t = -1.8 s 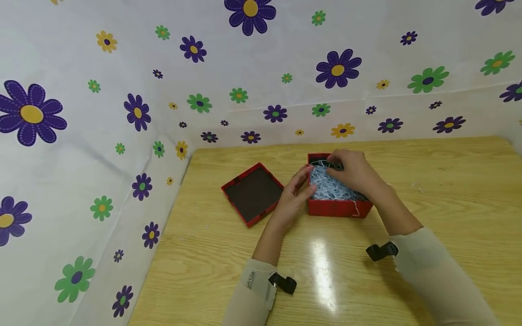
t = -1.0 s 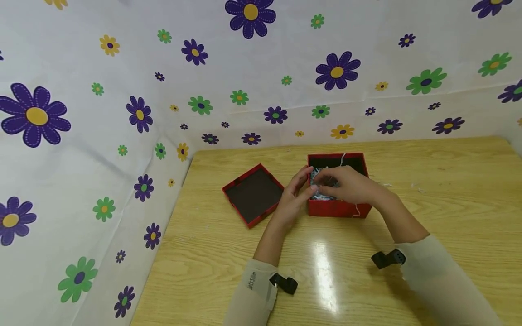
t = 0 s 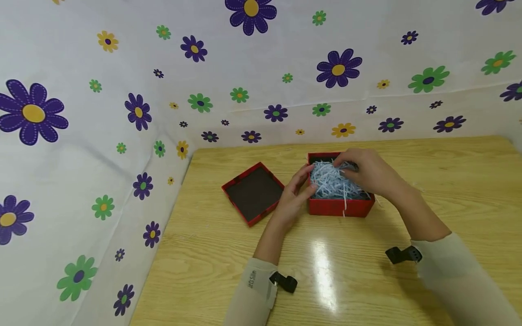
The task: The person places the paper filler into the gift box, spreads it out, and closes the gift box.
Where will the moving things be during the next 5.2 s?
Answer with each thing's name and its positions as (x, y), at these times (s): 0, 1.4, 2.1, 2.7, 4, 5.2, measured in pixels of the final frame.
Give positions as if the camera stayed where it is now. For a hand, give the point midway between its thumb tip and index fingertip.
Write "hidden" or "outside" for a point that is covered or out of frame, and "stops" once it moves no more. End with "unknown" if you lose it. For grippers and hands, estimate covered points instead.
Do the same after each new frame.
right hand: (337, 171) (335, 189) (325, 186) (325, 177) (343, 160) (340, 157)

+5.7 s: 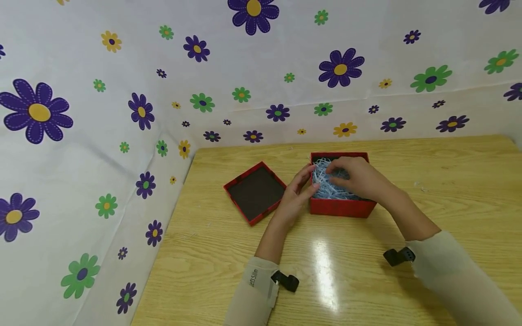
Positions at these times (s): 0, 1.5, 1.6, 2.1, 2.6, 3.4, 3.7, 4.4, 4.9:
light blue shredded paper filler: (334, 182) (330, 179) (329, 179) (331, 180) (331, 179) (362, 170) stops
red gift box lid with bow: (256, 193) (256, 193) (256, 193) (256, 193) (256, 193) (256, 193) (259, 193) (261, 178) (269, 180)
left hand: (316, 174) (316, 174) (316, 174) (316, 174) (313, 171) (222, 173) (231, 175) (231, 162) (239, 156)
right hand: (328, 177) (327, 183) (326, 182) (319, 179) (319, 175) (279, 195) (285, 197) (292, 190) (302, 185)

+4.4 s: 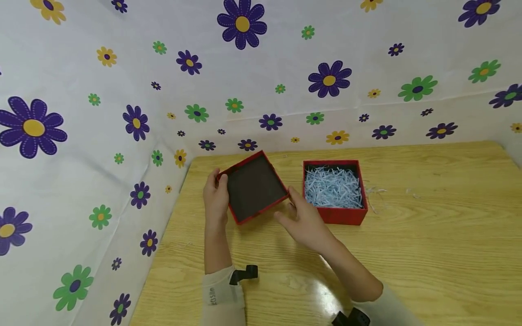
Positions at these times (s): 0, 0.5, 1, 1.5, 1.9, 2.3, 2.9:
red gift box lid with bow: (254, 187) (261, 188) (284, 179) (320, 172) (323, 170) (336, 158) (339, 166)
left hand: (225, 170) (232, 164) (248, 161) (285, 168) (289, 166) (300, 168) (307, 175)
right hand: (284, 198) (294, 193) (316, 173) (350, 167) (360, 169) (372, 161) (364, 173)

